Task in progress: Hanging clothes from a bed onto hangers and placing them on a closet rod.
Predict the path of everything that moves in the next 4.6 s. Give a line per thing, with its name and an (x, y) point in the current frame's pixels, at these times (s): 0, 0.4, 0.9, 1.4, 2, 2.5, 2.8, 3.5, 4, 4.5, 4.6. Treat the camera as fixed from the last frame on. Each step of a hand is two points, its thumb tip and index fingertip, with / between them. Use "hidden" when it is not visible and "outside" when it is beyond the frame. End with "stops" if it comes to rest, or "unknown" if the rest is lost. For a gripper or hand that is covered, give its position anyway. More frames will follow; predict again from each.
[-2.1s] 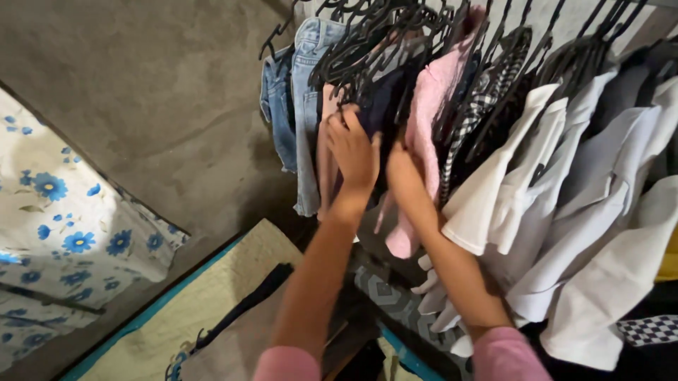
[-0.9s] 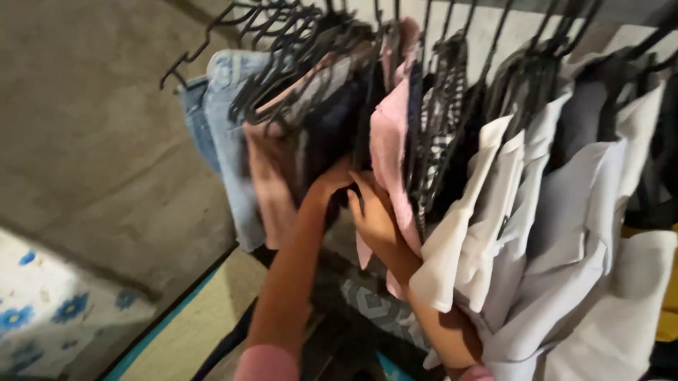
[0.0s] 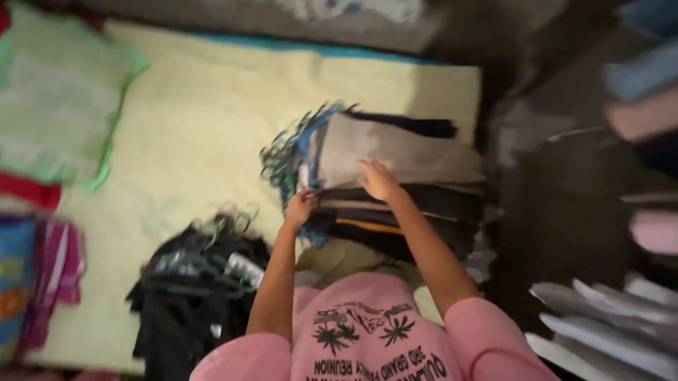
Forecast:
black shorts on black hanger: (191, 302) (191, 302) (172, 324) (181, 319) (184, 320) (159, 328) (135, 331) (65, 270) (303, 147) (534, 145) (582, 134)
black shorts on black hanger: hidden hidden (171, 336) (180, 331) (184, 332) (161, 340) (130, 348) (44, 299) (275, 147) (506, 132) (543, 120)
left hand: (312, 198)/(313, 191) (292, 240)/(292, 232) (224, 278)/(219, 269) (222, 276)/(212, 280) (222, 271)/(226, 271) (189, 294)/(192, 291) (144, 322)/(145, 320) (54, 314)/(54, 288) (295, 185)/(297, 149) (490, 177)/(495, 135) (524, 170)/(529, 126)
right hand: (361, 181)/(358, 159) (354, 211)/(348, 185) (352, 213)/(345, 191) (350, 213)/(346, 192) (349, 217)/(348, 194) (343, 213)/(347, 201) (343, 210)/(343, 195) (293, 218)/(290, 207) (289, 218)/(292, 205) (454, 211)/(464, 180) (481, 199)/(490, 175)

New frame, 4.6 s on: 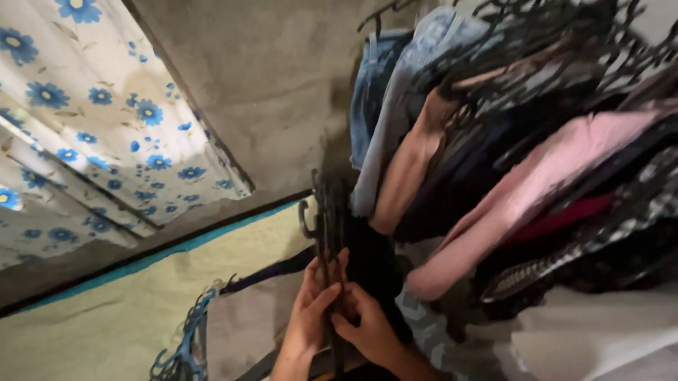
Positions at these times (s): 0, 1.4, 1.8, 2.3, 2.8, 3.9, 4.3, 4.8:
black shorts on black hanger: (355, 243) (249, 282) (220, 285) (247, 268) (282, 277) (282, 157) (305, 77) (352, 97)
black shorts on black hanger: (334, 243) (230, 289) (203, 282) (224, 269) (262, 275) (245, 243) (184, 250) (214, 242)
left hand: (336, 286)/(329, 251) (242, 334)/(248, 287) (215, 325)/(220, 288) (241, 311)/(241, 280) (266, 318)/(265, 282) (227, 214)/(222, 190) (180, 238)/(171, 219) (205, 224)/(200, 204)
right hand: (332, 315)/(332, 292) (226, 356)/(236, 326) (192, 353)/(201, 332) (219, 336)/(220, 325) (242, 353)/(250, 326) (307, 48)/(305, 71) outside (370, 12)/(391, 11)

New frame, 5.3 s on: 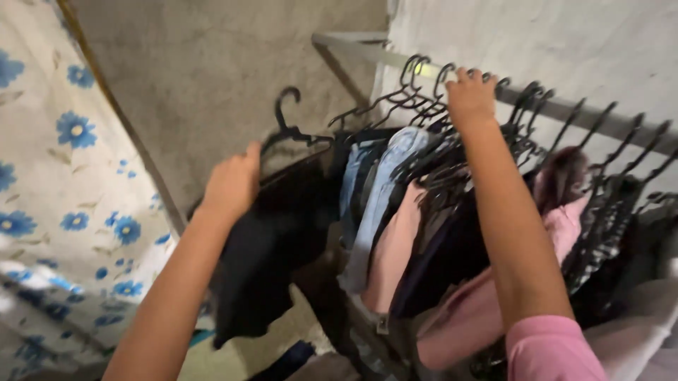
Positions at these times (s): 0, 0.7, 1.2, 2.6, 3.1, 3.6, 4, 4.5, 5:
black shorts on black hanger: (270, 238) (299, 155) (338, 156) (339, 175) (338, 186) stops
left hand: (249, 169)/(252, 150) (326, 83)/(332, 73) (368, 83)/(376, 77) (333, 166)/(334, 141) (253, 365)/(254, 337) outside outside outside outside
right hand: (447, 99)/(445, 86) (482, 91)/(472, 64) (479, 90)/(471, 62) (458, 80)/(469, 74) unknown

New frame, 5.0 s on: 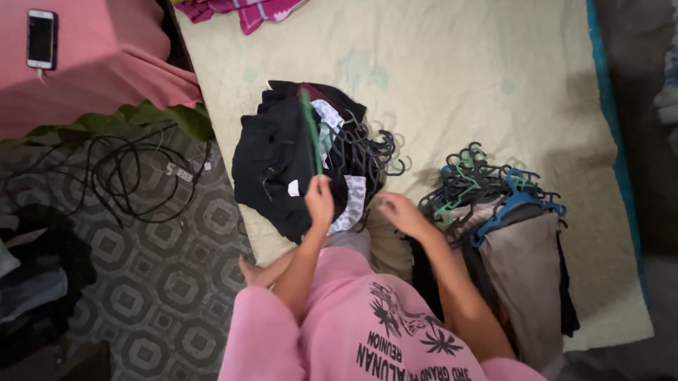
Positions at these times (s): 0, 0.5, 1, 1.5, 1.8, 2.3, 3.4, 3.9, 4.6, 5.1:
black shorts on green hanger: (286, 164) (286, 157) (298, 162) (297, 158) (292, 161) (314, 172) outside outside outside outside
dark gray garment on hanger: hidden hidden hidden (330, 195) (322, 185) (411, 122) outside outside outside hidden
left hand: (325, 178)/(328, 179) (309, 172)/(323, 179) (329, 191)/(337, 191) (320, 204)/(327, 200) (305, 202)/(311, 197) (324, 192)/(331, 180) outside outside outside outside
right hand: (381, 208)/(378, 197) (343, 196)/(339, 180) (352, 196)/(349, 187) (340, 191)/(343, 181) (328, 177)/(328, 167) (426, 162)/(433, 140) outside outside outside outside

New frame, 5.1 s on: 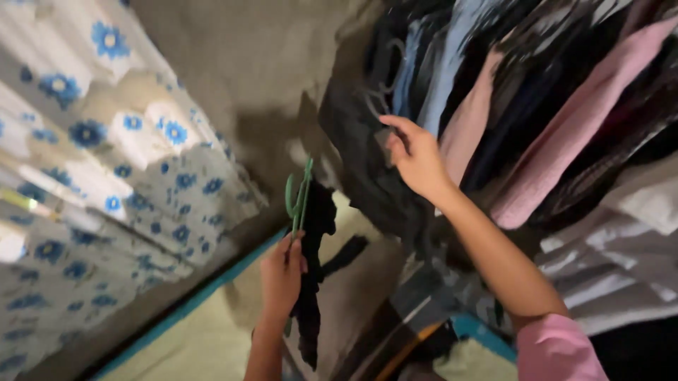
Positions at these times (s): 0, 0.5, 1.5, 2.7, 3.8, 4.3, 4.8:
black shorts on green hanger: (312, 249) (324, 217) (307, 216) (319, 63) (357, 52) (356, 42) (359, 89)
dark gray garment on hanger: (371, 153) (366, 27) (363, 14) outside outside hidden hidden
left hand: (297, 241)/(301, 233) (311, 207)/(312, 201) (296, 206)/(294, 201) outside outside (349, 44)/(342, 20) (271, 326)/(264, 317)
right hand: (392, 137)/(383, 118) outside outside outside outside outside unknown

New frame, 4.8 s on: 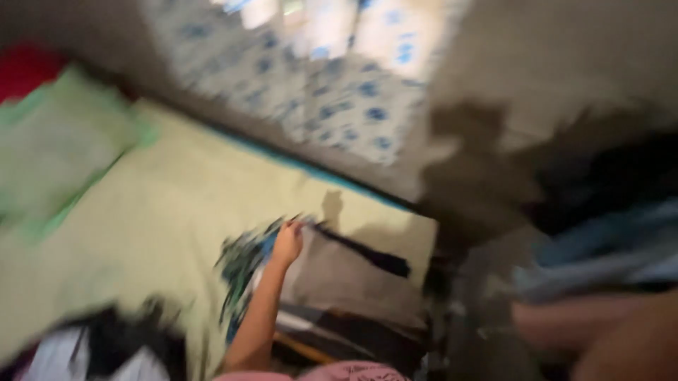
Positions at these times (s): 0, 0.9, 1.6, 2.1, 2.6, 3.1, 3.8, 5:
white and blue patterned top on hanger: (90, 358) outside (48, 369) (137, 267) (156, 262) (147, 262) (197, 248) (403, 190)
black skirt on black hanger: hidden outside outside outside outside outside (214, 238) (413, 164)
left hand: (301, 234)/(305, 224) (180, 348)/(179, 337) (180, 325)/(177, 326) (189, 317)/(185, 310) (196, 322)/(190, 329) (82, 366)/(77, 363) (243, 267)/(240, 252) (371, 171)/(386, 159)

